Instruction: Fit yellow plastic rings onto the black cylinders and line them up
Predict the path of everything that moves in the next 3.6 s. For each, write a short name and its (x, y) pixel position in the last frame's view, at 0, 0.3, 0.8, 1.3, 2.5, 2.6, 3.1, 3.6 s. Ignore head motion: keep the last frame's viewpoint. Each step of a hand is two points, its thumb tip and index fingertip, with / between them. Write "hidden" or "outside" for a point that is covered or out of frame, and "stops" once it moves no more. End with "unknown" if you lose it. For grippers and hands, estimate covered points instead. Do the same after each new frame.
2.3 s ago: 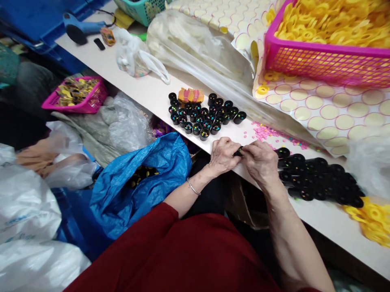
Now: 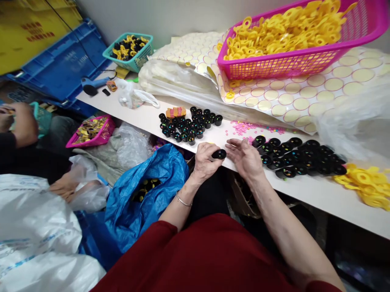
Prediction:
black plastic cylinder: (219, 154) (232, 157) (224, 159) (225, 159) (232, 152) (230, 152) (226, 149) hidden
left hand: (222, 156)/(221, 151) (226, 159)/(234, 154) (225, 162)/(230, 153) (227, 163)/(229, 154) (230, 156)/(233, 149) (229, 155)/(233, 147) (227, 152)/(228, 146) (236, 145)/(235, 141)
right hand: (243, 138)/(231, 142) (249, 139)/(231, 147) (254, 144)/(234, 146) (263, 147)/(242, 145) (240, 136)/(240, 133) (240, 135)/(239, 133) (257, 128)/(241, 129) (271, 130)/(245, 127)

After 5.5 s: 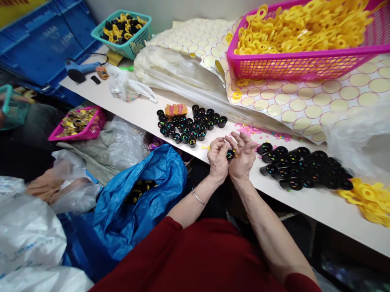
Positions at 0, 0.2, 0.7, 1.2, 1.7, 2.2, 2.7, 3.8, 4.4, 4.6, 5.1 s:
black plastic cylinder: (230, 154) (230, 154) (228, 153) (227, 155) (227, 155) (227, 155) (227, 155) (227, 155) (228, 155) (234, 159) (245, 165)
left hand: (227, 142)/(228, 146) (229, 143)/(229, 147) (228, 143)/(228, 147) (223, 149)/(222, 155) (218, 156)/(222, 161) (229, 166)/(232, 164) (232, 170)/(237, 168) (227, 157)/(227, 152) (232, 158)/(228, 153) (241, 164)/(233, 159) (253, 172)/(247, 162)
right hand: (256, 143)/(241, 133) (250, 145)/(238, 131) (228, 146)/(227, 142) (237, 159)/(234, 160) (236, 167)/(235, 164) (235, 167)/(236, 169) (232, 170)/(233, 170) (230, 152)/(229, 156) (238, 153)/(235, 154) (259, 173)/(257, 170) unknown

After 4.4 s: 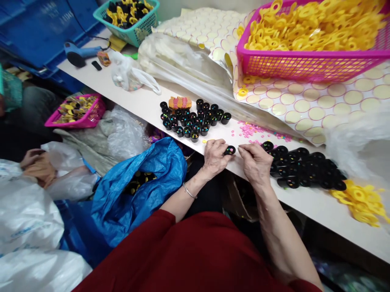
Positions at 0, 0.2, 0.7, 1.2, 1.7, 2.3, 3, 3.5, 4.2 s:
black plastic cylinder: (230, 151) (236, 155) (246, 162) (248, 163) (249, 165) (249, 165) (250, 168) (248, 168) (246, 168)
yellow plastic ring with stem: hidden hidden hidden (389, 199) (294, 216) (258, 170) (254, 166) (252, 165) (249, 165)
left hand: (234, 154)/(230, 149) (242, 161)/(235, 155) (253, 168)/(249, 159) (255, 168)/(248, 158) (301, 213)/(290, 208) (238, 162)/(238, 160) (252, 159)/(253, 165) (252, 159)/(254, 163) (251, 159)/(250, 162)
right hand: (241, 149)/(238, 150) (260, 169)/(259, 166) unknown

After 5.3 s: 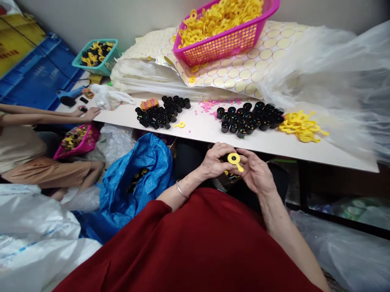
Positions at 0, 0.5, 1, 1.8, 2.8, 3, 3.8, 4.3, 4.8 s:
black plastic cylinder: (230, 160) (237, 171) hidden hidden hidden hidden hidden hidden hidden
yellow plastic ring with stem: (234, 159) (240, 170) (231, 174) hidden hidden hidden hidden hidden hidden
left hand: (240, 169)/(237, 155) (242, 173)/(245, 165) (233, 175)/(235, 174) (181, 132)/(181, 128) (190, 119)/(193, 116) (187, 124)/(191, 122) (190, 100)/(188, 102) (183, 126)/(181, 120) (187, 134)/(184, 129)
right hand: (244, 157)/(237, 152) (240, 170)/(237, 160) (227, 175)/(224, 166) (228, 160)/(230, 153) (259, 144)/(261, 144) (266, 143)/(267, 144) (303, 134)/(305, 130) (201, 136)/(199, 138) (194, 131)/(194, 134)

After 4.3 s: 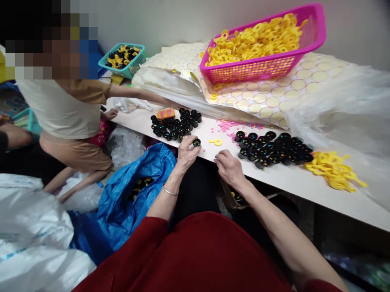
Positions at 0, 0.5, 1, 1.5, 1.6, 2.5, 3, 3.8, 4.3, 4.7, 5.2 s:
black plastic cylinder: (196, 143) (197, 150) (207, 150) (210, 150) (210, 150) (212, 151) (210, 152) (211, 151) (209, 153) stops
yellow plastic ring with stem: (217, 142) (217, 142) (217, 142) (217, 142) (217, 142) (217, 142) (217, 142) (217, 139) (209, 149) stops
left hand: (199, 144)/(198, 137) (201, 152)/(199, 146) (212, 153)/(210, 145) (214, 153)/(211, 145) (214, 153)/(212, 145) (214, 154)/(214, 147) (214, 154)/(214, 148) (215, 155)/(213, 149) (210, 156)/(210, 149) (208, 144)/(210, 148) (208, 143)/(208, 145)
right hand: (217, 158)/(214, 160) (210, 150)/(208, 153) (218, 152)/(218, 153) (222, 151)/(223, 152) (221, 151)/(222, 153) (212, 149)/(212, 151) (211, 153)/(211, 153) (216, 143)/(216, 141) (205, 151)/(208, 149) (203, 149)/(207, 149) (207, 142)/(208, 147)

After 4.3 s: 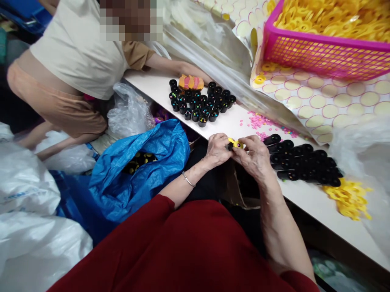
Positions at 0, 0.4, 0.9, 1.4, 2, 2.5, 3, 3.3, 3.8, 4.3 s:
black plastic cylinder: (230, 147) (235, 148) (235, 150) (239, 154) (294, 241) (296, 261) (299, 262) (300, 266) (301, 264) (295, 250)
yellow plastic ring with stem: (236, 144) (237, 145) (234, 147) (239, 150) (295, 244) (298, 262) (302, 265) (301, 268) (301, 263) (295, 248)
left hand: (230, 150)/(233, 142) (239, 138)/(237, 142) (239, 138)/(235, 138) (245, 145)/(242, 145) (304, 267)/(304, 248) (299, 287)/(311, 272) (296, 278)/(305, 263) (297, 283)/(305, 274) (308, 287)/(309, 273) (300, 267)/(300, 253)
right hand: (234, 146)/(234, 143) (233, 143)/(234, 144) (241, 136)/(236, 141) (251, 143)/(246, 148) (319, 261)/(303, 243) (307, 278)/(299, 255) (312, 281)/(307, 264) (310, 286)/(308, 270) (319, 281)/(311, 269) (311, 263)/(307, 260)

